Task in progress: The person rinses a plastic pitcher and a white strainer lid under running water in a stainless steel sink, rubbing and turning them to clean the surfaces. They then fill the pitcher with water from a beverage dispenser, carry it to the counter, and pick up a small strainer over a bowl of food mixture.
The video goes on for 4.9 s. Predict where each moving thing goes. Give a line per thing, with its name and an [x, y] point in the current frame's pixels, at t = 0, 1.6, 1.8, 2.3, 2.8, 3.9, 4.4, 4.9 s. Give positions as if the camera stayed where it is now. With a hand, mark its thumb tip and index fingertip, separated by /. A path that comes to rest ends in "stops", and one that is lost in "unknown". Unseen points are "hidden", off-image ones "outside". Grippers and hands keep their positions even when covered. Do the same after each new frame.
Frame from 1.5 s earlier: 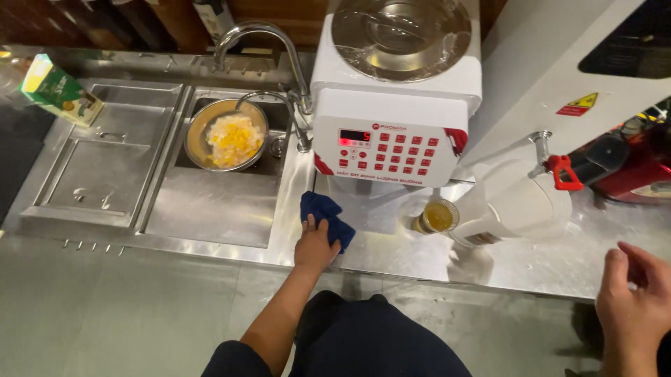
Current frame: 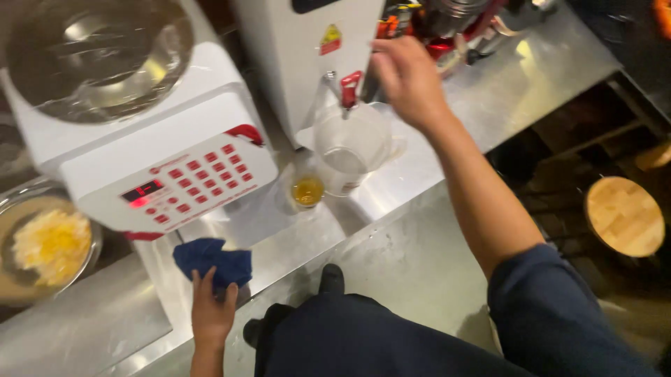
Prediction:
translucent plastic pitcher: [349, 147] hidden hidden outside outside outside outside outside
left hand: [234, 284]/[212, 268] outside outside unknown

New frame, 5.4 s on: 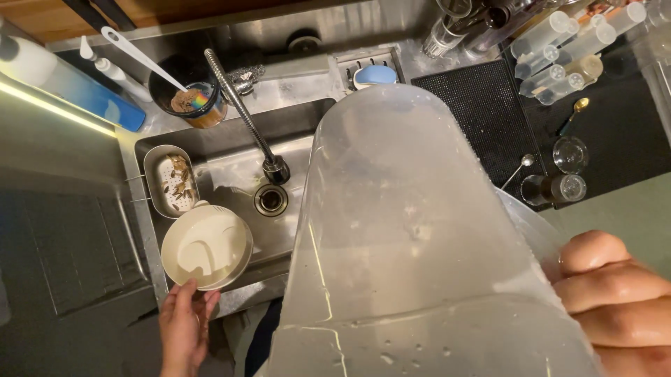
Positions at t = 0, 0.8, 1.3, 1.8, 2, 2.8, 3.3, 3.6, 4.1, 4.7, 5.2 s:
translucent plastic pitcher: [414, 246] [453, 257] [402, 160] [445, 186] [447, 185] [418, 168] [428, 184] [461, 171] [438, 136] [379, 161] [328, 208]
white plastic strainer bowl: [207, 246] [202, 241] [211, 245] [338, 154] [349, 152] [370, 145] stops
left hand: [191, 282]/[195, 274] [194, 275]/[200, 270] [223, 267]/[217, 260] [351, 172]/[331, 160] [358, 172]/[343, 164] [217, 294]/[222, 296] [222, 295]/[227, 296] [224, 297]/[226, 299] [226, 297]/[227, 299] [251, 289]/[249, 288] [258, 272]/[237, 234]
right hand: [574, 343]/[583, 344] [537, 286]/[539, 282] [462, 181]/[453, 195] [491, 168]/[492, 195] [471, 161]/[488, 178] [422, 147]/[447, 151] [424, 164]/[452, 161] [432, 147]/[460, 149] [380, 158]/[411, 157] [441, 124]/[437, 155] [396, 178]/[393, 194]

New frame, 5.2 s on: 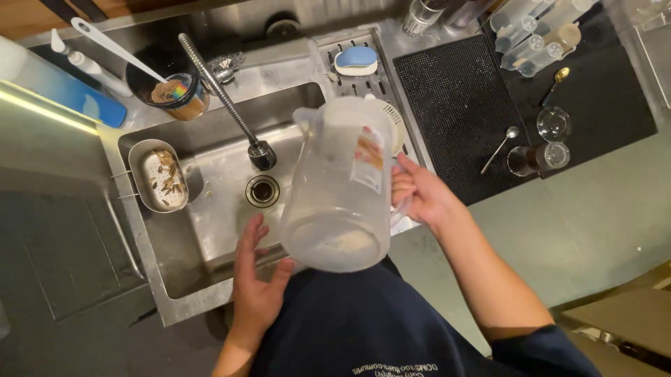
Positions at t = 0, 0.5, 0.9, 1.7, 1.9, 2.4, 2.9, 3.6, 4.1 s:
translucent plastic pitcher: [341, 188] [339, 194] [431, 110] [505, 104] stops
white plastic strainer bowl: [390, 124] [390, 124] [390, 124] [390, 124] [390, 124] [390, 124] [378, 127] [328, 169] [316, 153]
left hand: [285, 255]/[258, 221] [287, 233]/[281, 207] [278, 228]/[281, 211] [290, 238]/[288, 229] [289, 241]/[286, 231] [279, 246]/[277, 237] [280, 247]/[280, 237] [274, 258]/[273, 251] [265, 269]/[264, 263]
right hand: [404, 153]/[403, 169] [363, 202]/[355, 208] [417, 158]/[410, 164] [440, 170]/[431, 170] [392, 176]/[383, 182] [365, 166]/[370, 172] [376, 164]/[380, 165] [354, 173]/[357, 172] [362, 156]/[371, 166]

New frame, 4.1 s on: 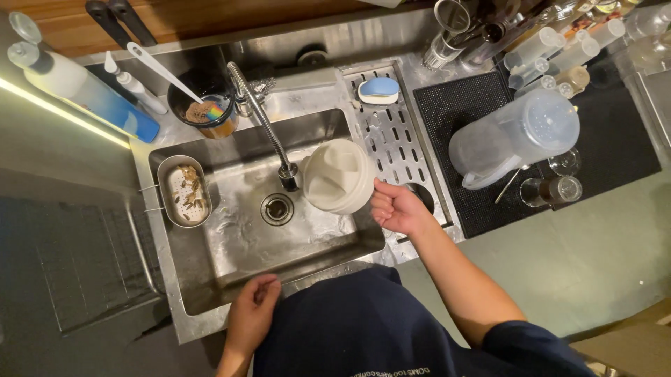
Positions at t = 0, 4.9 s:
white plastic strainer bowl: [339, 176] outside
left hand: [275, 284]/[274, 277] [552, 168]/[534, 172]
right hand: [377, 180]/[386, 191] outside

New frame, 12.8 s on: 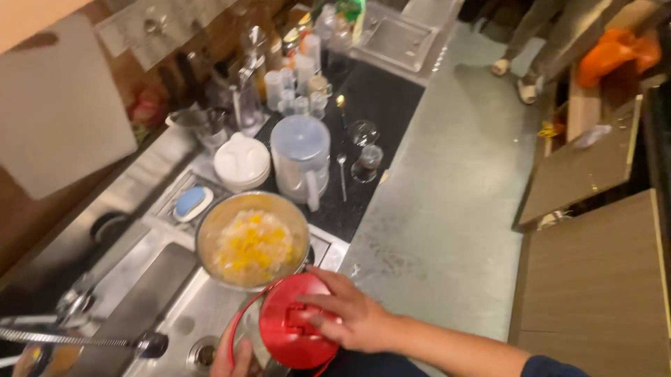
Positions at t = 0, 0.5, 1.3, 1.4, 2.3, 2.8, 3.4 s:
red insulated container with handle: hidden [264, 366] [294, 352] [290, 350] [246, 372] outside outside
round red lid: [300, 319] [288, 332] [308, 344] [309, 338] [297, 334] [333, 219] [331, 230]
right hand: [314, 321]/[303, 300] [298, 332]/[306, 272] outside/[294, 294] outside/[292, 301] [353, 375]/outside [352, 242]/[320, 227] [304, 106]/[303, 98]

